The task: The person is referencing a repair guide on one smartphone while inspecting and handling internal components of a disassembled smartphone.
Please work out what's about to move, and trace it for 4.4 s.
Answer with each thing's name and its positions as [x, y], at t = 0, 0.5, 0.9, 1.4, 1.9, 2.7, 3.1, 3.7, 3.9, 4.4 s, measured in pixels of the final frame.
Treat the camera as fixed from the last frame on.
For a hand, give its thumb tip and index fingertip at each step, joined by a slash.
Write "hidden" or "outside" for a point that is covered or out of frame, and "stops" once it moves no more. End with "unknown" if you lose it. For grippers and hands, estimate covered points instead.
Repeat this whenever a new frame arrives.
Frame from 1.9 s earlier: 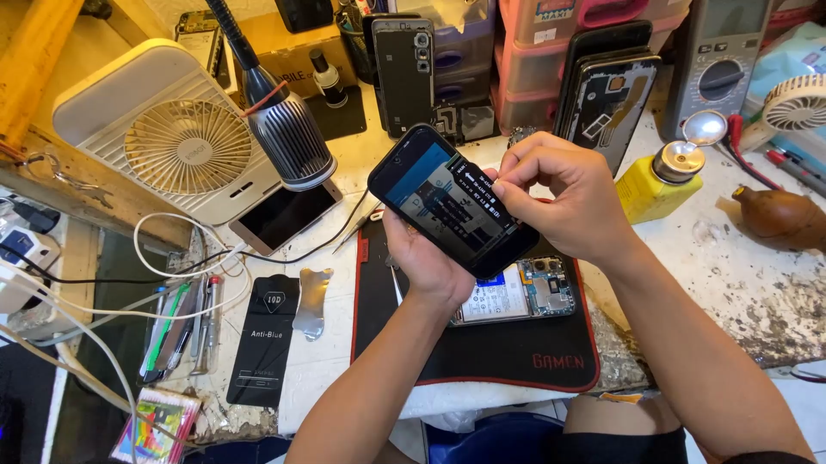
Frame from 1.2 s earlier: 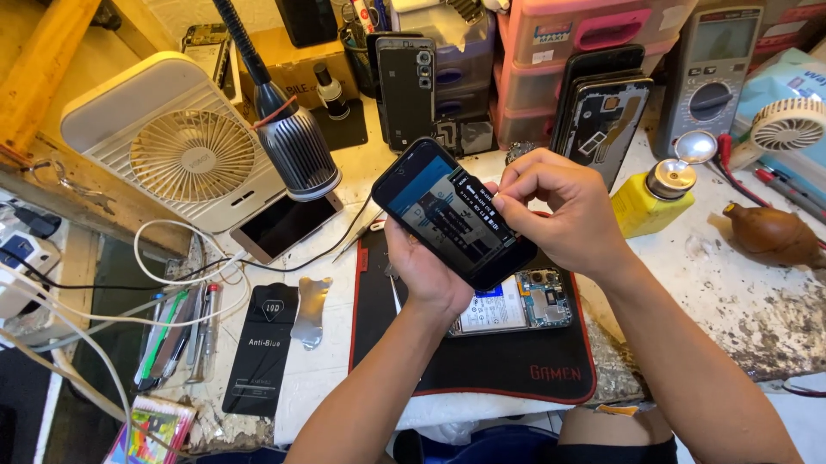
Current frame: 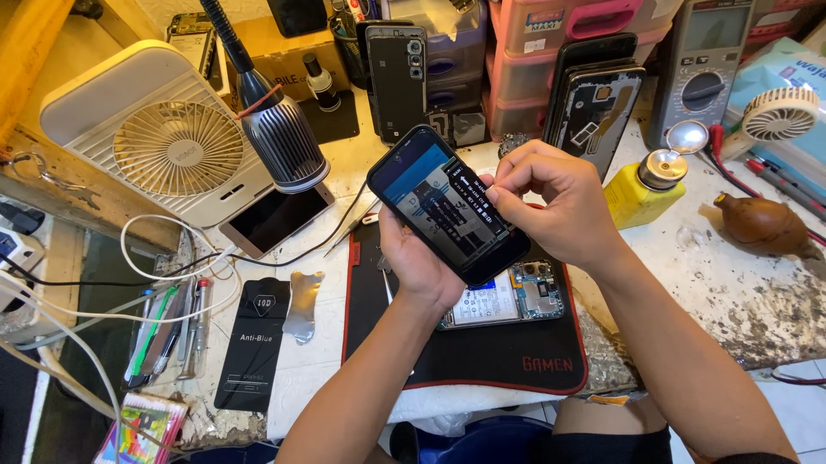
black flex cable with white print: [476, 198] [475, 198] [476, 199] [480, 200] [475, 203] [476, 201] [478, 202] [488, 211] stops
left hand: [389, 195]/[433, 180] [390, 188]/[437, 178] [389, 196]/[434, 182] [385, 195]/[436, 178] [377, 186]/[446, 168] [381, 194]/[432, 182] [385, 194]/[432, 186] [390, 192]/[446, 165] [385, 192]/[458, 164] [376, 196]/[482, 176]
right hand: [488, 194]/[494, 196] [488, 194]/[494, 198] [490, 194]/[496, 198] [489, 194]/[497, 195] [490, 196]/[497, 199] [490, 194]/[496, 196] [491, 193]/[497, 196] [500, 204]/[509, 206] [502, 206]/[510, 208] [504, 211]/[513, 213]

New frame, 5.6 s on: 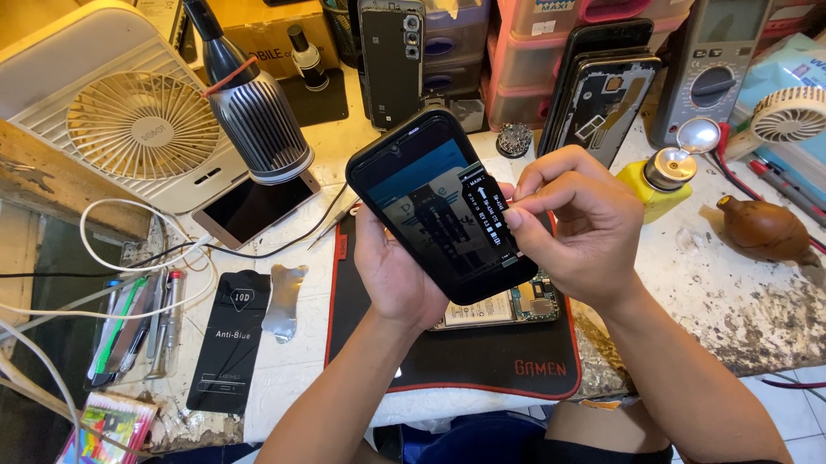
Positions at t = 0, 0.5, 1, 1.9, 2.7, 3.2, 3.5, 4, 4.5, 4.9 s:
black smartphone with lit screen: [441, 205] [440, 197] [441, 198] [436, 196] [438, 196] [434, 195] [423, 189] stops
black flex cable with white print: [488, 213] [483, 199] [479, 208] [475, 205] [476, 209] [473, 209] [459, 203] stops
left hand: [372, 191]/[460, 174] [464, 198]/[447, 164] [472, 199]/[461, 171] [465, 197]/[448, 164] [466, 204]/[449, 165] [463, 200]/[446, 167] [454, 193]/[450, 161] [449, 195]/[436, 157] stops
right hand: [506, 209]/[515, 212] [496, 195]/[509, 206] [497, 204]/[511, 210] [492, 204]/[504, 204] [492, 211]/[510, 212] [505, 201]/[512, 203] [496, 229]/[498, 202] [489, 249]/[493, 208] [484, 247]/[492, 207] [483, 246]/[488, 206]

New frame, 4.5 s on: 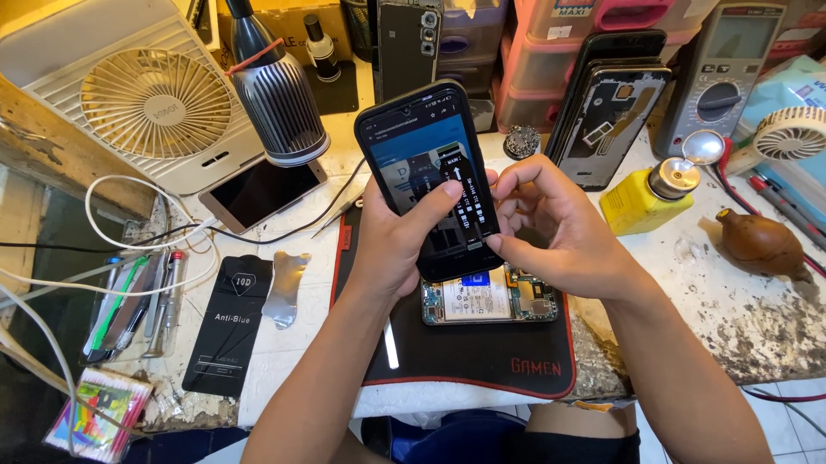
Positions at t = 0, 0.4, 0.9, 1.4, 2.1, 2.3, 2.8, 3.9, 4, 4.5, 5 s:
black flex cable with white print: [463, 196] [462, 196] [460, 193] [461, 194] [481, 191] [490, 186] [535, 159] [482, 188] stops
left hand: [461, 185]/[451, 149] [457, 185]/[445, 150] [452, 181]/[444, 150] [453, 183]/[441, 152] [458, 189]/[444, 154] [434, 181]/[434, 142] [465, 211]/[440, 136] [376, 150]/[440, 144] [373, 148]/[438, 145] [353, 153]/[411, 126] [356, 152]/[415, 132]
right hand: [489, 241]/[499, 202] [488, 241]/[496, 202] [489, 237]/[493, 199] [492, 230]/[494, 202] [490, 202]/[501, 195] [497, 197]/[500, 196] [548, 171]/[547, 171] [498, 193]/[493, 194] [498, 192]/[492, 194] [495, 186]/[489, 182] [495, 187]/[489, 185]

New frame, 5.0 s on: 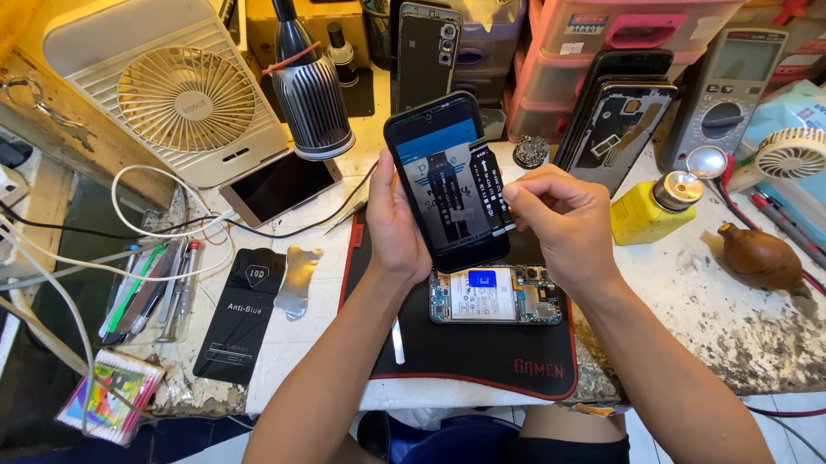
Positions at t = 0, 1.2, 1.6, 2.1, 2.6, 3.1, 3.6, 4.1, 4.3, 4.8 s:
black flex cable with white print: [490, 188] [492, 191] [492, 190] [493, 190] [493, 192] [495, 194] [504, 201] stops
left hand: [378, 151]/[435, 135] [380, 153]/[437, 136] [375, 151]/[434, 135] [378, 155]/[435, 136] [385, 159]/[442, 138] [382, 159]/[442, 139] [386, 157]/[452, 140] [390, 158]/[456, 144] [393, 156]/[457, 148] [388, 154]/[450, 144]
right hand: [507, 191]/[502, 189] [506, 191]/[502, 193] [506, 192]/[504, 193] [505, 192]/[504, 195] [509, 191]/[506, 196] [510, 192]/[510, 201] [520, 200]/[522, 210] stops

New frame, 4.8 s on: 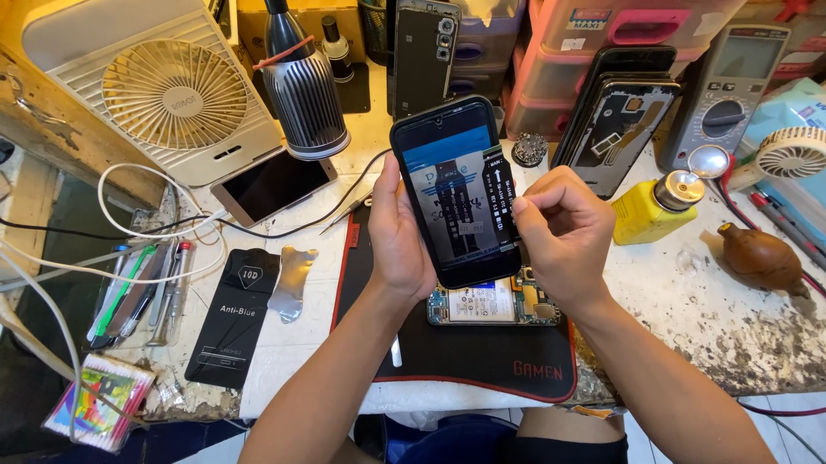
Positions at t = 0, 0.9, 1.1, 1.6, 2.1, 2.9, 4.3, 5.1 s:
black flex cable with white print: [501, 200] [500, 199] [500, 199] [501, 202] [500, 202] [499, 202] [487, 192] [484, 193]
left hand: [385, 154]/[449, 144] [383, 156]/[447, 142] [385, 157]/[450, 141] [389, 157]/[448, 141] [388, 156]/[447, 140] [384, 158]/[446, 140] [380, 193]/[428, 168] [377, 195]/[424, 171]
right hand: [517, 197]/[520, 211] [516, 199]/[519, 211] [516, 199]/[519, 213] [516, 199]/[519, 214] [516, 199]/[519, 213] [516, 198]/[518, 211] [505, 189]/[507, 192] [504, 189]/[506, 191]

